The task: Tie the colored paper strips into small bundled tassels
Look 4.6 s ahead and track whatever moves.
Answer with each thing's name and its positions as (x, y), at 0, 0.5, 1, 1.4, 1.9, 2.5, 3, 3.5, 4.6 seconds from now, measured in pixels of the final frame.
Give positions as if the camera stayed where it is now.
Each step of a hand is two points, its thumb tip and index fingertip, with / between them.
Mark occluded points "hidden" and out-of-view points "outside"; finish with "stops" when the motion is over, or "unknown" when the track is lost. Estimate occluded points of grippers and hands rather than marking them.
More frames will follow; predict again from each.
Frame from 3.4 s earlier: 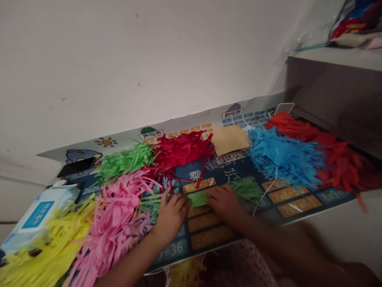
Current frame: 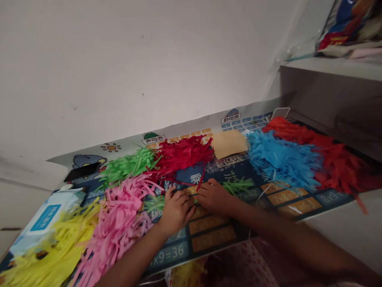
green paper tassel: (197, 200) (197, 200) (199, 199) (197, 196) (197, 225) (198, 235) (183, 237) (193, 251) (195, 240)
left hand: (195, 204)/(197, 200) (187, 203)/(190, 203) (192, 205)/(197, 202) (192, 202)/(196, 200) (190, 225)/(195, 222) (189, 221)/(194, 221) (188, 208)/(190, 208) (195, 219)/(198, 219) (198, 224)/(199, 219)
right hand: (200, 200)/(201, 200) (207, 198)/(208, 198) (205, 199)/(206, 200) (201, 199)/(203, 201) (196, 227)/(201, 229) (211, 203)/(212, 204) (233, 166)/(233, 169) (202, 220)/(205, 219) (208, 219)/(210, 215)

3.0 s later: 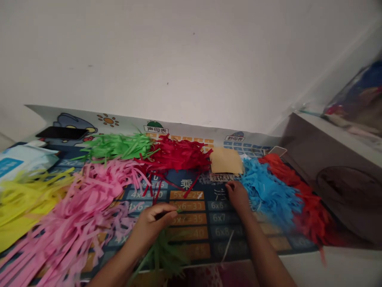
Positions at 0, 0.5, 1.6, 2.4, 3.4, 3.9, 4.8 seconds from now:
green paper tassel: (162, 246) (170, 265) (174, 252) (181, 256) (174, 243) (172, 237) (177, 263)
white string: (230, 239) (230, 239) (230, 239) (230, 239) (230, 239) (249, 231) (251, 242)
left hand: (176, 214)/(177, 215) (181, 229)/(183, 229) (182, 236)/(184, 230) (187, 238)/(190, 241) (191, 234)/(189, 239) (190, 232)/(189, 236) (190, 243)/(187, 243)
right hand: (226, 185)/(225, 188) (188, 232)/(191, 232) (193, 232)/(196, 229) (194, 238)/(194, 241) (218, 220)/(217, 222) (271, 208)/(268, 210) (274, 220)/(272, 223)

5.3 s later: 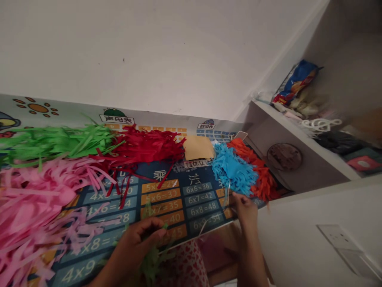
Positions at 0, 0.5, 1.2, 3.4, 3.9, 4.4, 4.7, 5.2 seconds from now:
green paper tassel: (152, 254) (150, 251) (154, 248) outside outside outside outside (140, 286)
white string: (220, 212) (221, 213) (173, 213) outside (175, 286) (180, 282) (179, 255) (179, 246)
left hand: (167, 230)/(164, 233) (168, 225)/(165, 228) (159, 219)/(158, 216) outside outside outside outside outside
right hand: (234, 191)/(232, 195) (224, 191)/(222, 193) (176, 211)/(175, 221) outside unknown

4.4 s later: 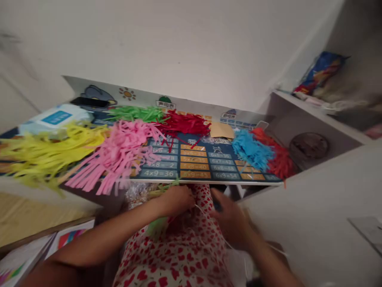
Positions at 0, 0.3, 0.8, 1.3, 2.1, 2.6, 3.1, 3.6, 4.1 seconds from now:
green paper tassel: (160, 219) (177, 198) (177, 201) (186, 186) (192, 204) (178, 207) (180, 202) (193, 215) hidden
white string: (202, 210) (199, 194) (196, 193) (121, 233) (111, 196) (157, 196) (193, 187) (189, 199) (183, 201)
bunch of multicolored paper tassels: (176, 219) (175, 212) (176, 212) (164, 227) (161, 216) (155, 222) (155, 221) (169, 221) (182, 219)
left hand: (191, 205)/(190, 208) (144, 200)/(150, 205) (149, 222)/(149, 224) (124, 236)/(116, 253) (62, 194)/(54, 212) (162, 197)/(165, 194) (175, 195)/(174, 196) (180, 195)/(184, 191) (168, 198)/(164, 207)
right hand: (204, 210)/(202, 191) (200, 191)/(201, 197) (199, 190)/(201, 195) (200, 198)/(207, 206) (193, 191)/(190, 191) (166, 190)/(169, 197) (207, 179)/(208, 184) (193, 201)/(190, 205) (197, 202)/(195, 202)

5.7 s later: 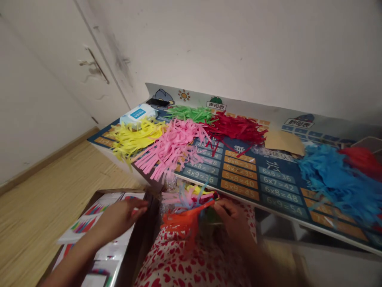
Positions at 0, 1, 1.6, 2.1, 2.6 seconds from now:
white string: (164, 204) (216, 212) (231, 221) (245, 229) outside
bunch of multicolored paper tassels: (191, 214) (187, 237) (208, 239) (225, 240) (229, 235)
left hand: (150, 210)/(150, 209) (215, 216)/(215, 221) unknown
right hand: (215, 204)/(214, 213) (220, 212)/(218, 222) unknown

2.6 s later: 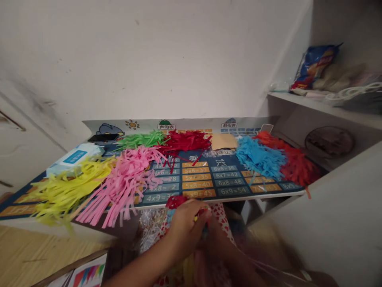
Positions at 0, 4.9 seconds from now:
white string: (263, 265) (195, 193)
bunch of multicolored paper tassels: (188, 243) (193, 217)
left hand: (208, 210)/(209, 208) (197, 206)/(201, 197)
right hand: (188, 237)/(189, 209) (202, 216)/(199, 198)

